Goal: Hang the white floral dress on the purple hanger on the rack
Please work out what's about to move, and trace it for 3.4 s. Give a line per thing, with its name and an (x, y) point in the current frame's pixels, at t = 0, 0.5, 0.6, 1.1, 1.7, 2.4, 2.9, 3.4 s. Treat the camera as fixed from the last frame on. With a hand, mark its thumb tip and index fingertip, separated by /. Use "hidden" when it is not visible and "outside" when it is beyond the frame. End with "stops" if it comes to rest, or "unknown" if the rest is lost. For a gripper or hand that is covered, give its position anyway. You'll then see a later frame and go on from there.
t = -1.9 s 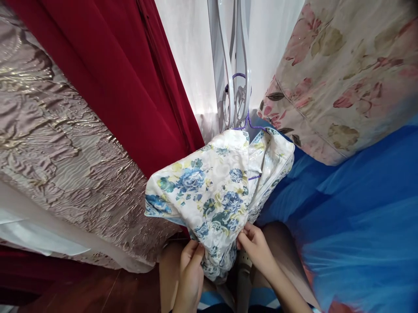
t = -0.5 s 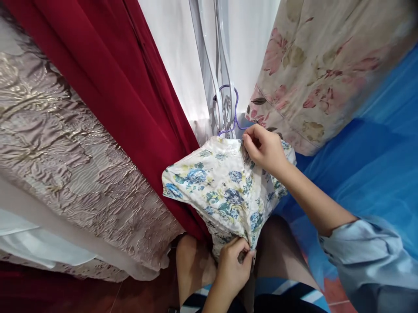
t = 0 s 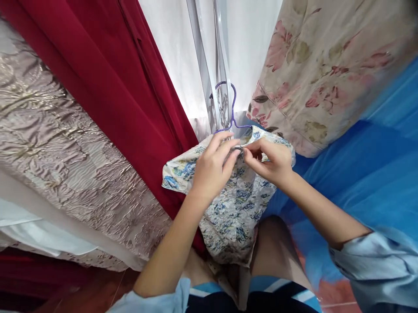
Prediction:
white floral dress: (230, 196) (229, 184) (232, 183) (234, 185) (269, 180) (262, 221) (243, 198) (235, 187)
left hand: (235, 155)/(238, 147) (201, 136)/(202, 142) (191, 143)/(192, 148) (164, 160)/(167, 167) (268, 190)/(270, 194) (231, 235)/(228, 237) (183, 207)/(188, 203) (164, 176)/(172, 175)
right hand: (246, 153)/(247, 157) (243, 179)/(247, 185) (240, 187)/(244, 192) (244, 209)/(245, 212) (252, 184)/(252, 175) (273, 188)/(268, 180) (279, 147)/(284, 132) (276, 149)/(270, 135)

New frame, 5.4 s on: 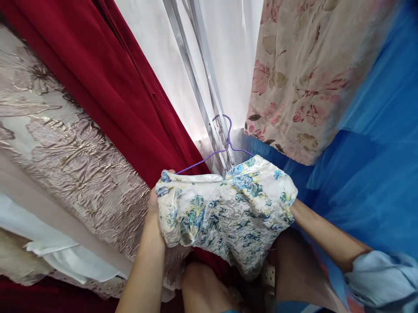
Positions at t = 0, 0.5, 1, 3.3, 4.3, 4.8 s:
white floral dress: (229, 211) (234, 211) (240, 210) (219, 210) (225, 200) (226, 199)
purple hanger: (229, 150) (224, 152) (218, 153) stops

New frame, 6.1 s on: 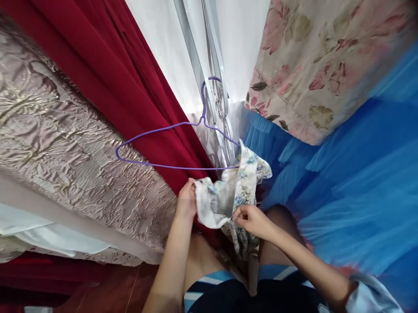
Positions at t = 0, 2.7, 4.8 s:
white floral dress: (236, 198) (240, 187) (228, 195)
purple hanger: (195, 135) hidden (229, 120)
left hand: (199, 177)/(200, 182) (172, 153)/(170, 146) (193, 210)/(198, 202)

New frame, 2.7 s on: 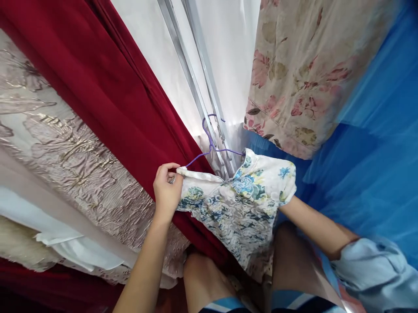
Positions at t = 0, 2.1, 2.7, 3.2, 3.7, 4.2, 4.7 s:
white floral dress: (240, 202) (231, 210) (227, 201) (233, 195) (233, 190) (235, 193) (231, 191)
left hand: (181, 173)/(179, 167) (200, 225)/(205, 218) (221, 241)/(219, 231) (235, 245)/(232, 237) (253, 241)/(255, 244) (249, 244)/(251, 245) (249, 242)/(253, 241)

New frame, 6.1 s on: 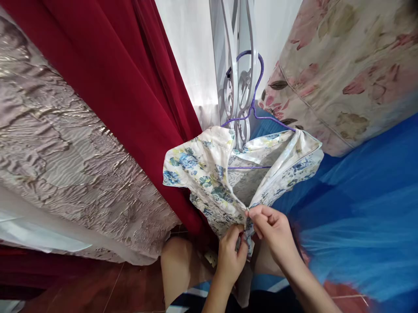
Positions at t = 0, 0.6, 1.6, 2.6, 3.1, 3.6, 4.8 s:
white floral dress: (235, 181) (239, 187) (259, 193) (256, 191) (268, 220) (276, 257) (262, 224)
left hand: (242, 238)/(248, 232) (250, 239)/(249, 253) (256, 150)/(265, 135) (196, 175)/(195, 177) (245, 197)/(248, 200) (250, 236)/(250, 213) (180, 216)/(189, 218)
right hand: (250, 212)/(249, 221) (254, 149)/(251, 157) (274, 154)/(270, 160) (257, 205)/(260, 211) (244, 226)/(240, 213) (268, 234)/(268, 226) (298, 156)/(292, 147)

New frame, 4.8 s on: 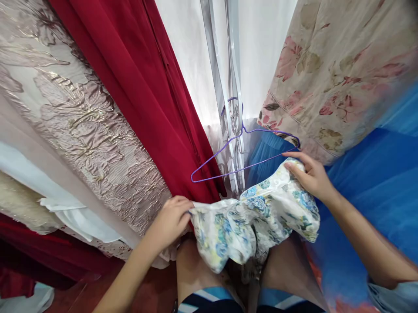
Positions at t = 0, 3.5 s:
white floral dress: (256, 222) (214, 199)
left hand: (190, 212)/(197, 215) (193, 229)/(198, 217)
right hand: (287, 164)/(283, 157) (230, 213)/(229, 192)

